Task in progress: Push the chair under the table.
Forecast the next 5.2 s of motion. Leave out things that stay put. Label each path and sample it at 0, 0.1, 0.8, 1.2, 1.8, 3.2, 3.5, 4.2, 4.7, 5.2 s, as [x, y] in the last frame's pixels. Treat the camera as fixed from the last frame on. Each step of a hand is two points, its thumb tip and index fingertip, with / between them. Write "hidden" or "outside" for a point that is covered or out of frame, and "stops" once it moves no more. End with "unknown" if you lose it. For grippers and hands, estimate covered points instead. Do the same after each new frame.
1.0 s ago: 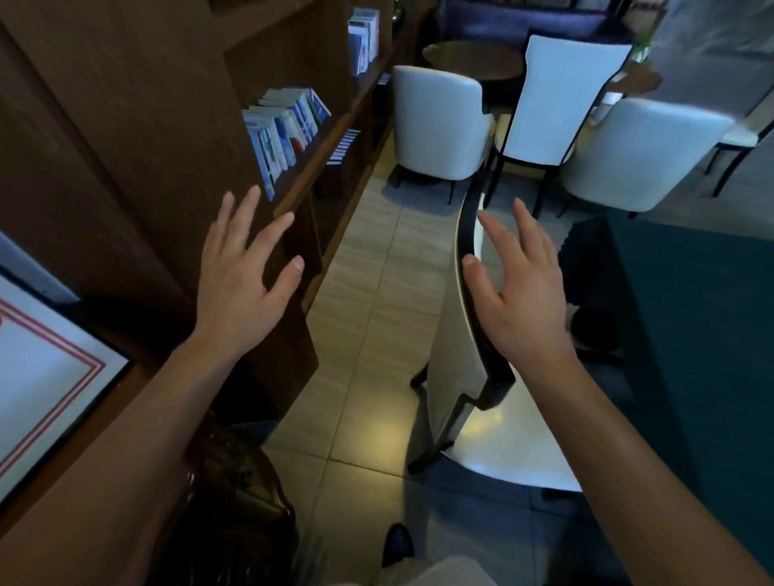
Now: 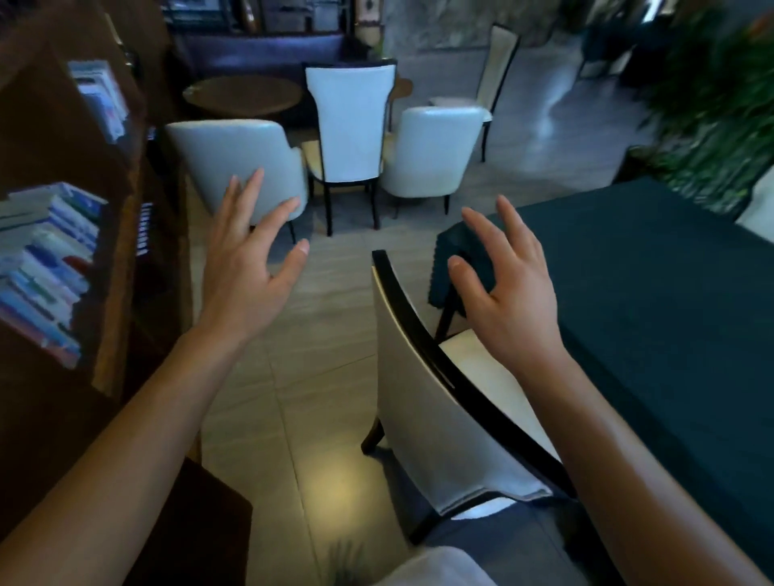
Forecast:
white high-backed chair with black frame: [445, 417] [445, 417] [445, 417] [445, 417] [445, 417] [433, 379] [450, 382] [452, 336] [479, 330] [519, 340]
left hand: [302, 240]/[292, 200] [325, 227]/[318, 186] [448, 196]/[457, 172] [463, 210]/[483, 193] [429, 245]/[452, 228] [414, 255]/[426, 255] [437, 270]/[450, 270] [438, 230]/[452, 228] [478, 231]/[489, 231] [522, 250]/[528, 247]
right hand: [458, 257]/[468, 207] [471, 242]/[484, 195] [541, 223]/[566, 190] [545, 268]/[582, 245] [501, 317]/[544, 307] [458, 325]/[488, 331] [494, 342]/[525, 341] [468, 284]/[494, 284] [521, 288]/[537, 287] [601, 311]/[618, 307]

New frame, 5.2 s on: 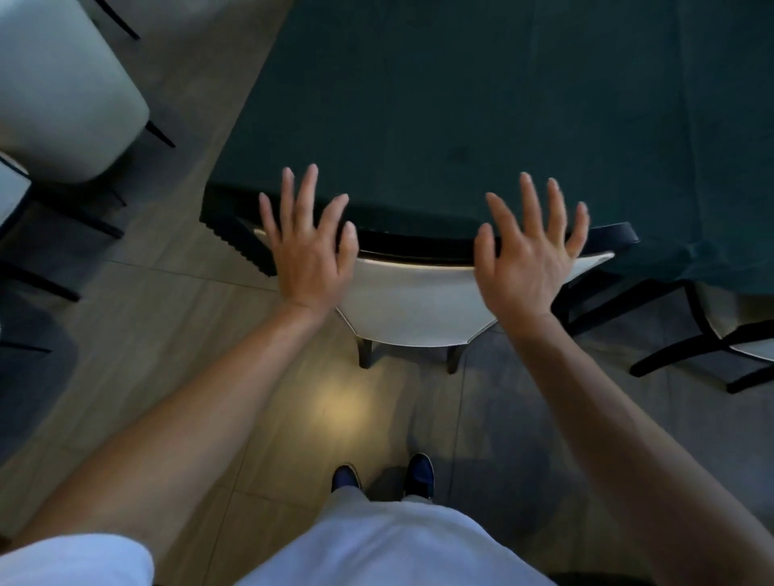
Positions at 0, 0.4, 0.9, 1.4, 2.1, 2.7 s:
white high-backed chair with black frame: [414, 284] [387, 247] [333, 211] [399, 190] [417, 201] [361, 194]
left hand: [343, 218]/[342, 198] [317, 178]/[322, 158] [259, 127]/[271, 112] [343, 121]/[351, 103] [346, 126]/[338, 114] [230, 82]/[226, 43]
right hand: [495, 222]/[501, 196] [448, 195]/[462, 175] [362, 182]/[380, 159] [464, 145]/[474, 129] [460, 147]/[465, 134] [382, 85]/[391, 51]

